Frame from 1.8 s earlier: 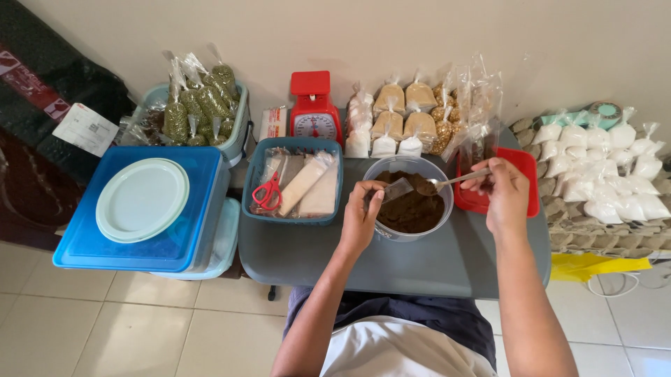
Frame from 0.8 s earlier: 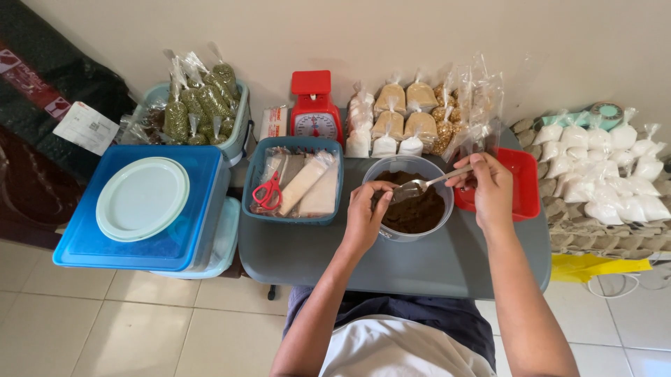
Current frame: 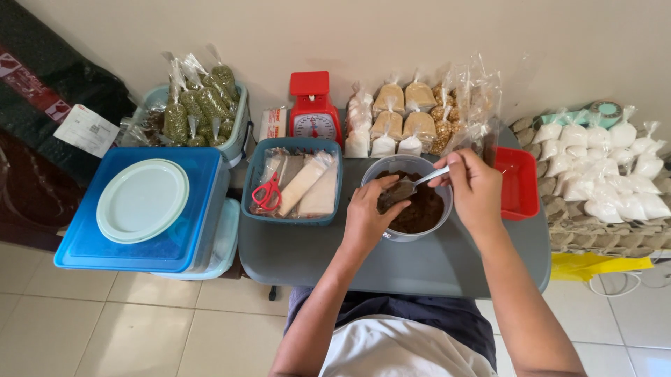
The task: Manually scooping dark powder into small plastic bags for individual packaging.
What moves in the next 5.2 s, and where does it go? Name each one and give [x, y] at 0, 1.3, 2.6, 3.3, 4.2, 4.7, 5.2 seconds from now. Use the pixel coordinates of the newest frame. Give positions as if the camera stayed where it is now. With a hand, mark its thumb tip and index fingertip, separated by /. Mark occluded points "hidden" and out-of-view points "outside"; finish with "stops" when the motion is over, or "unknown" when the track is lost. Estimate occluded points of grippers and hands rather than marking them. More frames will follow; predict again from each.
metal spoon: [426, 178] [417, 183] [429, 199] [424, 214] stops
left hand: [407, 203]/[395, 184] [390, 195]/[388, 192] [379, 192]/[380, 191] [381, 194]/[382, 195] [386, 228]/[379, 212] [359, 230]/[361, 227] [358, 227]/[363, 234]
right hand: [452, 155]/[436, 168] [435, 175]/[424, 183] [433, 200]/[430, 198] [407, 194]/[410, 183] [421, 155]/[422, 154] [428, 149]/[428, 150] [425, 153]/[423, 154]

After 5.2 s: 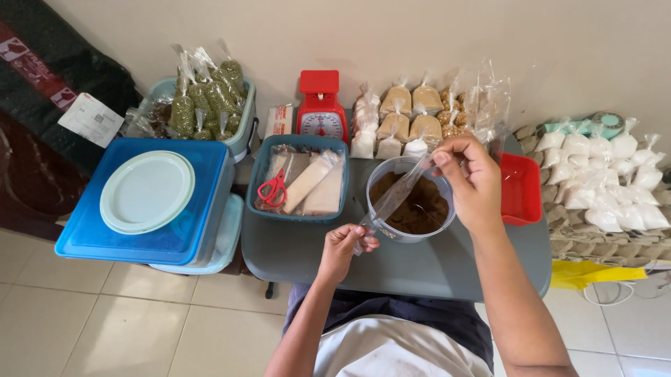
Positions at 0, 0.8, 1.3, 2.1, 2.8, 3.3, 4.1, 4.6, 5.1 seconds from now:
metal spoon: [434, 215] [434, 215] [434, 215] [434, 215] [434, 215] [436, 211] [427, 205] [424, 208] [439, 198]
narrow clear plastic bag: [389, 202] [384, 201] [370, 202] [367, 200] [372, 196] [358, 200] [364, 211] stops
left hand: [362, 226]/[367, 234] [362, 227]/[363, 215] [340, 239]/[334, 227] [359, 188]/[363, 182] [373, 189]/[371, 182] [351, 187]/[348, 184] [386, 202]/[393, 196] stops
right hand: [437, 154]/[435, 155] [414, 166]/[416, 167] [394, 174]/[394, 174] [385, 175]/[385, 175] [443, 235]/[447, 212] [435, 214]/[432, 206] [429, 199]/[426, 199] [422, 201]/[418, 202] [461, 191]/[448, 190]

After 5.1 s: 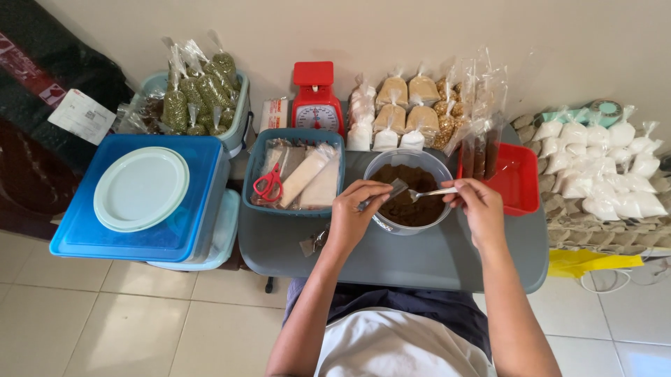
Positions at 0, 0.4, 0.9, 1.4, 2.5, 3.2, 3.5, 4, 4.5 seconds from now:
metal spoon: [436, 192] [460, 176] [451, 178] [442, 182] [427, 185] [436, 179] [441, 186] [423, 202] [426, 200]
narrow clear plastic bag: [363, 205] [367, 206] [370, 206] [374, 208] [374, 207] [375, 201] stops
left hand: [386, 197]/[391, 188] [391, 199]/[396, 192] [394, 199]/[399, 192] [400, 199]/[404, 191] [399, 197]/[402, 182] [387, 190]/[387, 186] stops
right hand: [458, 183]/[445, 182] [500, 163]/[479, 166] [485, 161]/[466, 167] [477, 160]/[459, 168] [440, 173]/[431, 183] [475, 172]/[453, 178] [465, 173]/[451, 179] [427, 191]/[423, 197] [438, 186]/[427, 193]

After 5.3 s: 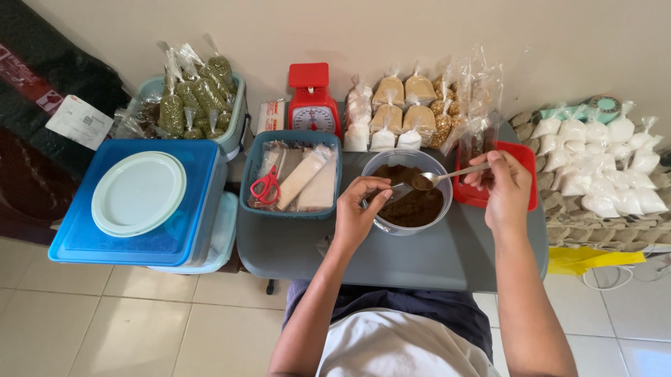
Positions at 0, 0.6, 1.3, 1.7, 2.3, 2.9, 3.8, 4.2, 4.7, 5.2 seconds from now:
metal spoon: [454, 174] [442, 173] [434, 179] [430, 180] [424, 177] [435, 169] [423, 198] [410, 204] stops
narrow clear plastic bag: [372, 202] [371, 202] [372, 203] [374, 202] [373, 199] [372, 194] [366, 187] [361, 191] [353, 198] [350, 200]
left hand: [388, 191]/[388, 187] [389, 191]/[389, 188] [393, 190]/[393, 188] [397, 191]/[397, 188] [389, 187]/[390, 186] [385, 184]/[387, 185] [361, 173]/[364, 177] [354, 173]/[360, 175] [344, 177]/[349, 174] [347, 189]/[343, 176]
right hand: [491, 154]/[472, 161] [480, 151]/[462, 162] [466, 155]/[450, 166] [444, 160]/[431, 172] [443, 168]/[432, 177] [479, 161]/[455, 168] [433, 192]/[432, 184] [433, 185]/[437, 173] [360, 172]/[362, 167] [359, 175]/[360, 170]

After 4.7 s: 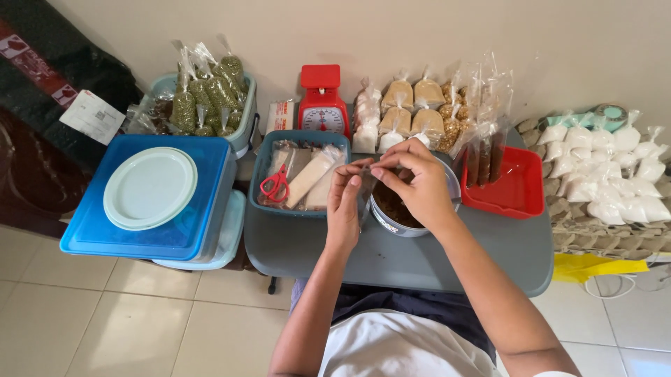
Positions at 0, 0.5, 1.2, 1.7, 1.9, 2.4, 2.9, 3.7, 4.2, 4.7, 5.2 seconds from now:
narrow clear plastic bag: [365, 197] [361, 199] [360, 193] [381, 177] [386, 174] [377, 186] [364, 195] [364, 199] [375, 201] [379, 194] [380, 193]
left hand: [356, 176]/[360, 173] [359, 188]/[354, 176] [381, 206]/[370, 187] [375, 218]/[375, 210] [374, 222]/[371, 209] [376, 236]/[366, 206] [373, 223]/[354, 194] [359, 207]/[354, 190] [393, 194]/[388, 186] [386, 190]/[385, 185] [385, 190]/[384, 185]
right hand: [372, 171]/[375, 166] [371, 175]/[372, 170] [369, 170]/[370, 165] [411, 125]/[406, 127] [419, 120]/[412, 120] [384, 146]/[383, 144] [368, 171]/[368, 168] [391, 183]/[391, 179] [407, 185]/[406, 181] [450, 196]/[452, 191] [431, 202]/[429, 193]

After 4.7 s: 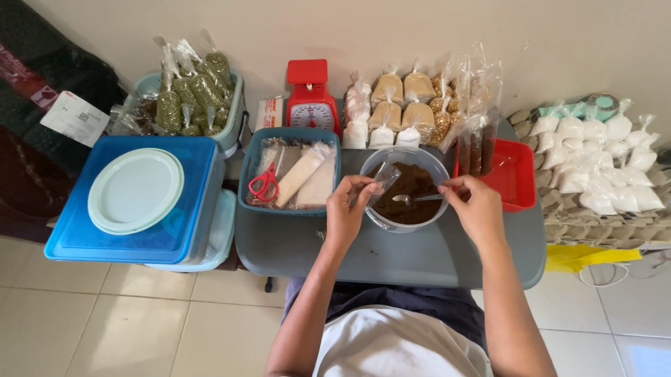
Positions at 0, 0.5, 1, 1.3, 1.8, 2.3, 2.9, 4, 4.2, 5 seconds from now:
metal spoon: [426, 198] [421, 197] [422, 197] [431, 190] [461, 168] [454, 169] [445, 171] [427, 171] [437, 161] [420, 197]
narrow clear plastic bag: [368, 192] [369, 191] [369, 192] [370, 193] [372, 201] [373, 205] [375, 204] [373, 198] [373, 194] [374, 192]
left hand: [376, 187]/[374, 183] [374, 187]/[374, 183] [375, 189]/[375, 184] [377, 189]/[376, 185] [383, 193]/[385, 188] [389, 196]/[391, 192] [398, 194]/[397, 191] [389, 188]/[389, 184] [380, 185]/[382, 180] [380, 184]/[383, 180]
right hand: [441, 191]/[443, 186] [422, 198]/[420, 189] [429, 193]/[422, 188] [451, 181]/[440, 177] [507, 147]/[484, 148] [495, 143]/[473, 148] [483, 142]/[464, 148] [443, 169]/[428, 168] [477, 149]/[453, 155] [424, 189]/[424, 196]

